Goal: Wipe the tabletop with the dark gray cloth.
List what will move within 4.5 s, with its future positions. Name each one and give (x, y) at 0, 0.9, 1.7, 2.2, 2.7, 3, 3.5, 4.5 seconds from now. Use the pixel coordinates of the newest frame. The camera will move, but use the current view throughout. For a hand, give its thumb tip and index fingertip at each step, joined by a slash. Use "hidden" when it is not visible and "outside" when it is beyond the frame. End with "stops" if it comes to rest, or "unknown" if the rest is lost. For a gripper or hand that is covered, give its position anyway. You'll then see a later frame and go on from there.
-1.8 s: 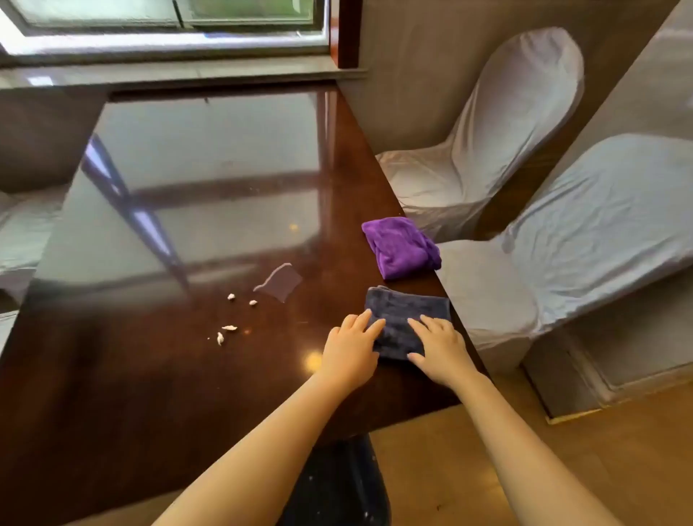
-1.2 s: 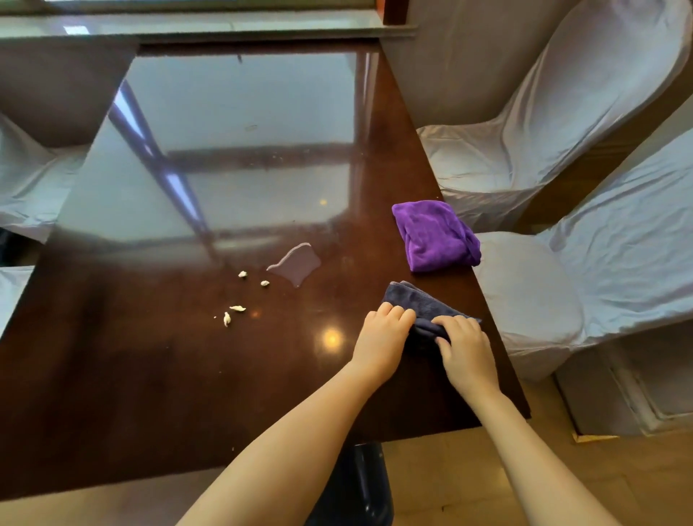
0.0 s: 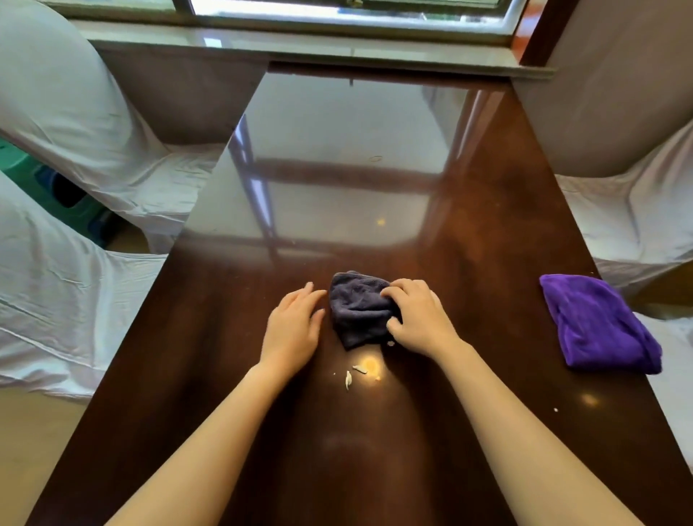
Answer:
dark gray cloth: (363, 309) (360, 410) (434, 309) (393, 390) (381, 429) (402, 405) (385, 512) outside
left hand: (321, 310)/(321, 290) (301, 354)/(292, 321) (304, 375)/(293, 342) (305, 376)/(294, 343) (308, 395)/(296, 359) (309, 428)/(297, 389) (313, 429)/(298, 388) (315, 428)/(298, 387)
right hand: (389, 315)/(382, 290) (362, 425)/(347, 398) (430, 314)/(428, 304) (381, 416)/(375, 384) (396, 443)/(387, 416) (395, 423)/(390, 394) outside/(361, 506) outside

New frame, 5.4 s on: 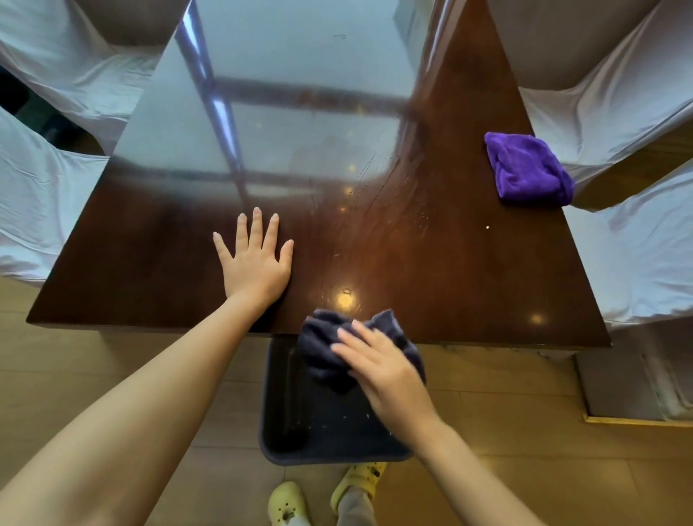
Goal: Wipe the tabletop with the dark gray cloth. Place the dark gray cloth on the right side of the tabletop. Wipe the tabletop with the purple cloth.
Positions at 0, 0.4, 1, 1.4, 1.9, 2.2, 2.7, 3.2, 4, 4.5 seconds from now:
dark gray cloth: (352, 347) (344, 327) (458, 238) (553, 244) (562, 271) stops
purple cloth: (527, 169) (527, 169) (527, 169) (527, 169) (527, 169) (526, 160) (516, 156) (466, 207) (443, 138) (374, 173)
left hand: (288, 241)/(271, 215) (287, 242)/(272, 215) (436, 240)/(448, 213) (545, 247)/(549, 228) (532, 200)/(523, 185) (523, 187)/(519, 169) (502, 146)/(516, 132) (275, 218)/(256, 189) (281, 222)/(262, 195) (280, 226)/(260, 198)
right hand: (351, 368)/(336, 341) (360, 343)/(348, 309) (463, 240)/(458, 212) (566, 254)/(557, 235) (564, 198)/(566, 175) (544, 186)/(536, 166) (532, 152)/(541, 148) (450, 213)/(455, 185) (453, 121)/(449, 114) (355, 183)/(347, 160)

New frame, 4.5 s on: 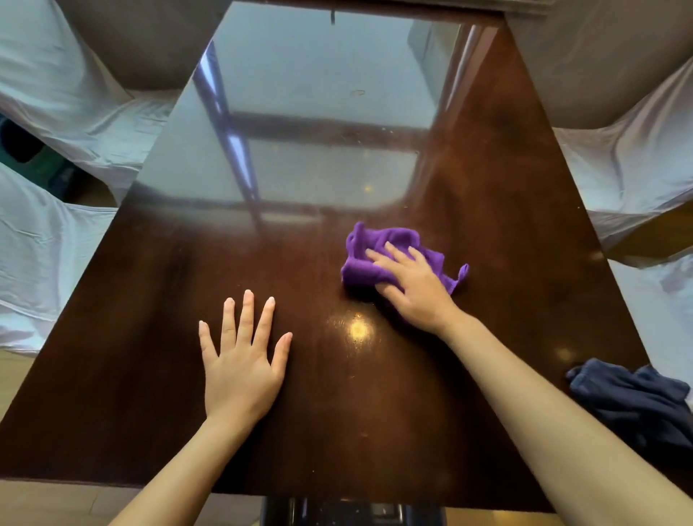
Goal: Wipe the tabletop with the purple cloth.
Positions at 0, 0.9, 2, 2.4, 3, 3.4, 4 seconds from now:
purple cloth: (397, 261) (451, 219) (358, 451) (452, 480) (449, 365) (395, 464) (361, 244)
right hand: (375, 279)/(366, 250) (470, 211)/(456, 207) (317, 511)/(299, 456) (429, 516)/(396, 486) (412, 402)/(407, 359) (372, 479)/(366, 439) (321, 259)/(321, 234)

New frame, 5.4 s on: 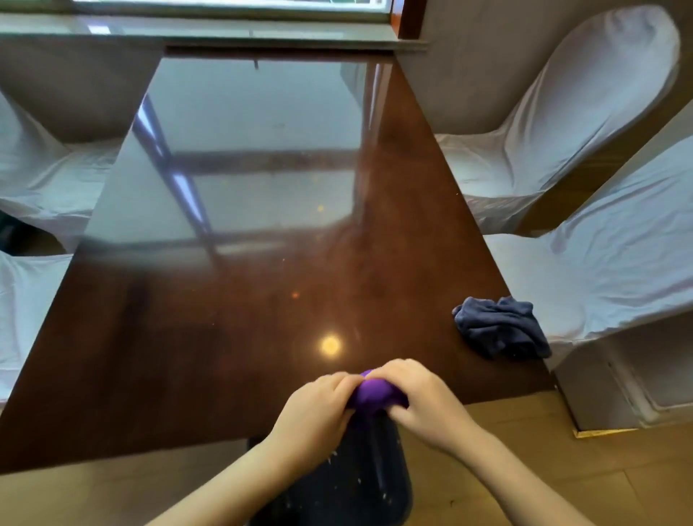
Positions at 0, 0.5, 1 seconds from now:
purple cloth: (376, 395) (467, 233) (462, 257)
left hand: (355, 415)/(367, 382) (447, 233)/(453, 217) (463, 283)/(456, 249)
right hand: (388, 403)/(366, 376) (480, 240)/(464, 218) (462, 278)/(459, 247)

